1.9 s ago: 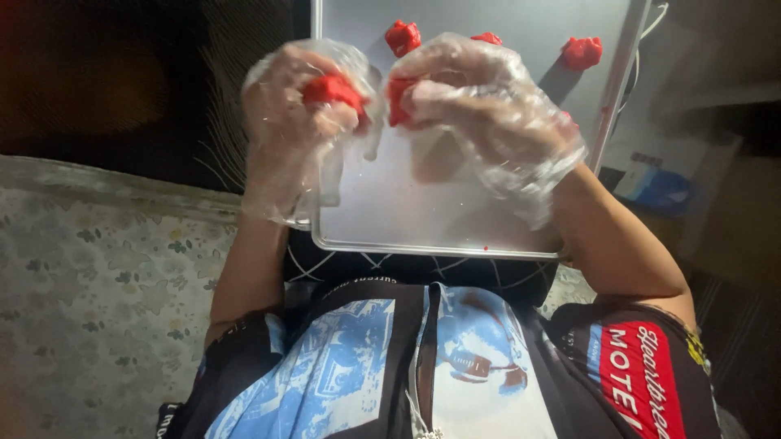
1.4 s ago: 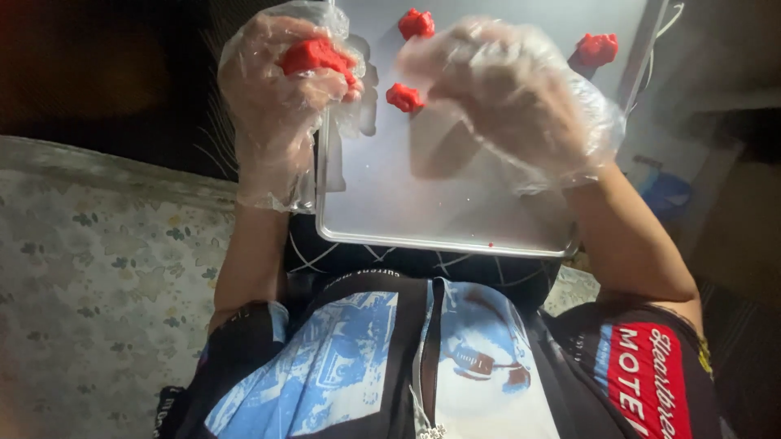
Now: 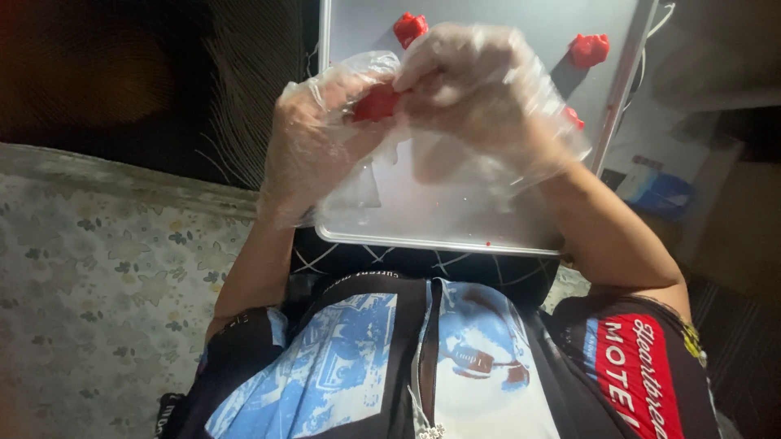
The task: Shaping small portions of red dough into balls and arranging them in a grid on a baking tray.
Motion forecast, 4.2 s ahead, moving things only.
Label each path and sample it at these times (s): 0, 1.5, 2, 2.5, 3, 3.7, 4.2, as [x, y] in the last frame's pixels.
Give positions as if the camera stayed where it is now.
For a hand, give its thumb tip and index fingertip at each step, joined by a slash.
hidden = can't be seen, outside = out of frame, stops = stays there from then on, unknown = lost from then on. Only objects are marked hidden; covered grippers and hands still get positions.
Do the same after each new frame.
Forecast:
red dough portion: [376, 104] [472, 156] [475, 156] [483, 142] [491, 147] [470, 165] [464, 165]
red dough portion: hidden hidden [510, 170] [553, 187] hidden hidden hidden
left hand: [401, 112]/[391, 78] [487, 156]/[498, 127] [487, 183]/[499, 140] [480, 160]/[490, 123] [489, 158]/[505, 133] [468, 177]/[476, 145] [467, 185]/[469, 158]
right hand: [398, 113]/[401, 91] [490, 163]/[487, 145] [558, 170]/[537, 153] [556, 182]/[578, 188] [483, 176]/[525, 132] [471, 175]/[493, 147] [502, 198]/[507, 179]

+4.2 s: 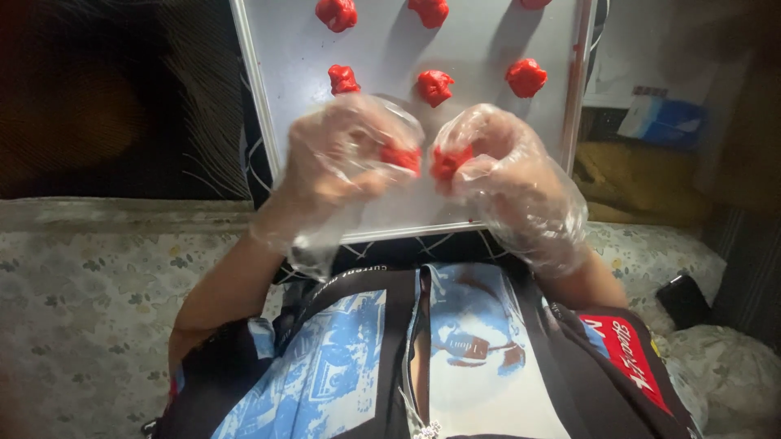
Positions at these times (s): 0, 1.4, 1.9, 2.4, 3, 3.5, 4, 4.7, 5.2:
red dough portion: [402, 157] [411, 181] [370, 142] [381, 135] [350, 136] [357, 143] stops
red dough portion: [449, 163] [438, 155] stops
left hand: [412, 176]/[403, 149] [414, 197]/[413, 164] [373, 155]/[358, 126] [374, 151]/[373, 113] [334, 156]/[354, 131] [351, 154]/[355, 127] [348, 157]/[355, 127] [354, 10]/outside outside
right hand: [454, 182]/[456, 161] [445, 155]/[454, 146] [484, 140]/[459, 153] [552, 136]/[553, 144] [478, 118]/[491, 119] [503, 126]/[510, 136] [408, 173]/[363, 152] outside [474, 31]/outside

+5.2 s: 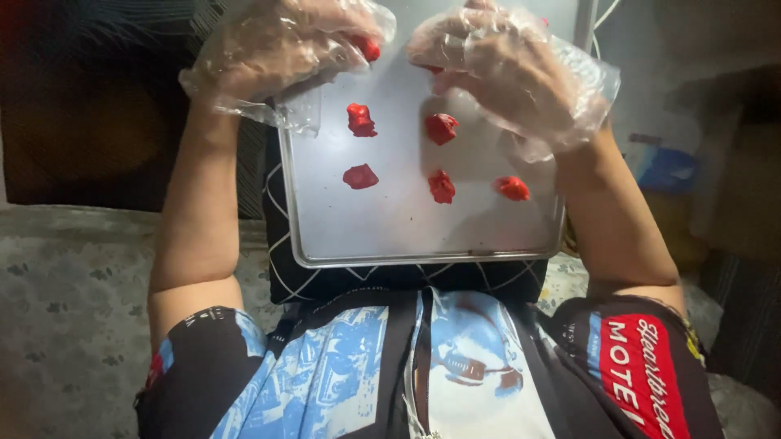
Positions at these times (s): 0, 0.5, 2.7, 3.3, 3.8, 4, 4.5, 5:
left hand: [307, 21]/[363, 29] [380, 64]/[386, 37] [315, 162]/[283, 124] [311, 150]/[308, 135] [313, 150]/[309, 134] [299, 156]/[290, 138] [394, 176]/[413, 145] [422, 119]/[432, 131]
right hand: [474, 88]/[423, 50] [580, 14]/[566, 37] [560, 114]/[548, 121] [583, 162]/[582, 182] [520, 173]/[525, 169] [559, 188]/[540, 185] [536, 129]/[530, 110] [537, 133]/[522, 118]

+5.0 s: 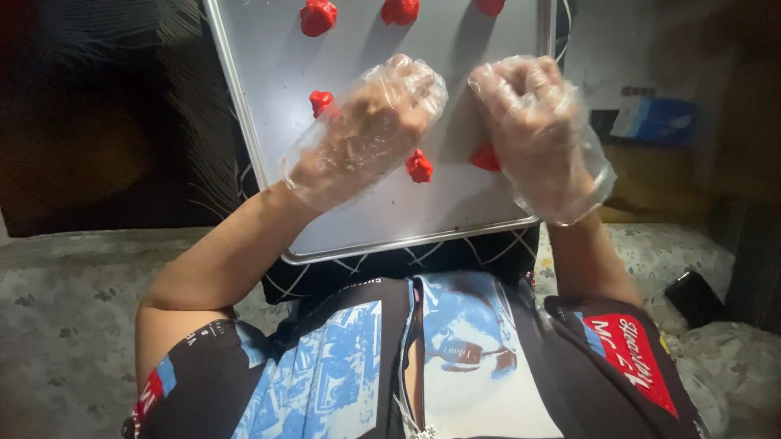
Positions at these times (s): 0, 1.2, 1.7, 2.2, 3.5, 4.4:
left hand: [383, 92]/[396, 104] [431, 102]/[429, 95] [436, 112]/[443, 77] [308, 75]/[327, 52] [345, 140]/[342, 107] [342, 192]/[356, 172]
right hand: [507, 93]/[488, 78] [490, 85]/[483, 69] [508, 86]/[505, 70] [515, 124]/[523, 108] [476, 174]/[473, 149] [410, 171]/[395, 170]

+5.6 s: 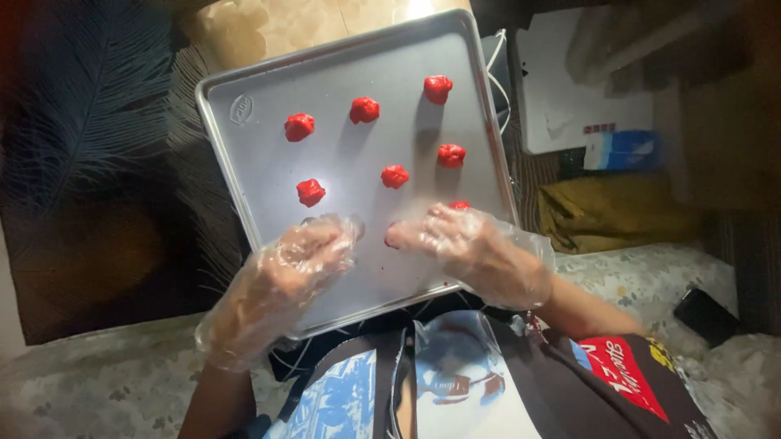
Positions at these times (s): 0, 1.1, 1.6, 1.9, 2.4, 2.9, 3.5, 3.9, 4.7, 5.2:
left hand: [340, 257]/[353, 242] [353, 256]/[358, 233] [350, 226]/[367, 218] [382, 194]/[402, 173] [397, 184]/[392, 193] [386, 204]/[401, 180] [389, 172]/[399, 179] [388, 175]/[407, 161] [352, 157]/[356, 143] [311, 187]/[307, 173]
right hand: [428, 243]/[394, 240] [393, 252]/[386, 233] [460, 166]/[456, 160] [460, 150]/[442, 151] [446, 158]/[432, 147] [460, 145]/[449, 146] [438, 149]/[437, 149] [431, 158]/[432, 146] [406, 173]/[389, 176] [394, 176]/[387, 169]

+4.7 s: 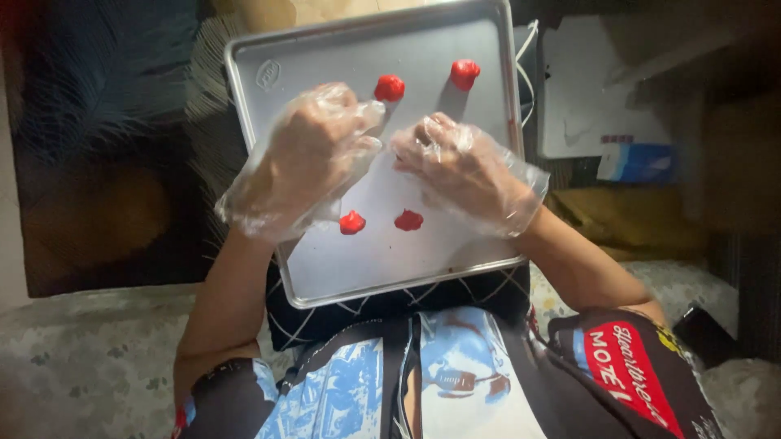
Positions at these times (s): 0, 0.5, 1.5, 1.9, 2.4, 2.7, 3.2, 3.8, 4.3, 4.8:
left hand: [370, 129]/[376, 114] [329, 151]/[326, 137] [327, 168]/[336, 143] [327, 168]/[338, 143] stops
right hand: [422, 150]/[405, 152] [410, 151]/[404, 143] [449, 64]/[436, 55] [454, 69]/[459, 73] [452, 70]/[447, 77] [467, 63]/[455, 65] [487, 64]/[468, 48] [459, 67]/[450, 63] [451, 78]/[443, 77] [464, 76]/[452, 60]

